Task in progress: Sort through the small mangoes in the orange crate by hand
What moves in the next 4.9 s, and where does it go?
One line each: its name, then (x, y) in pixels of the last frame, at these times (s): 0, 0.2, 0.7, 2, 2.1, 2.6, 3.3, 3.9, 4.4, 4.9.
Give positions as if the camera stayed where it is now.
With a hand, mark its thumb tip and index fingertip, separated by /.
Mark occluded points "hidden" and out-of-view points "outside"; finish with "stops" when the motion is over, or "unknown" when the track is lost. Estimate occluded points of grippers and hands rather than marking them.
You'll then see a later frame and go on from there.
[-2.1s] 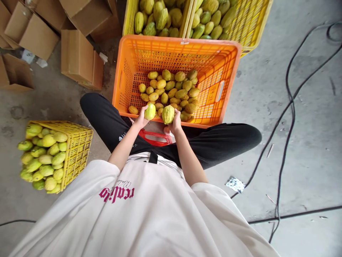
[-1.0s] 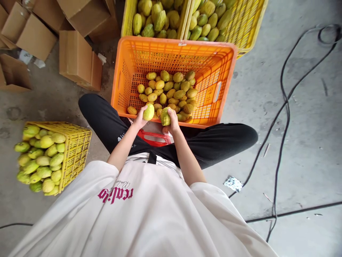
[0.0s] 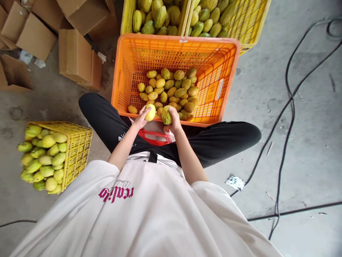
left hand: (151, 106)/(151, 105) (151, 106)/(151, 106) (148, 105)/(150, 106) (149, 106)/(151, 106) (149, 106)/(152, 106) (149, 106)/(151, 106) (144, 104)/(152, 107) (148, 104)/(150, 107) (144, 103)/(150, 104) (148, 104)/(151, 106)

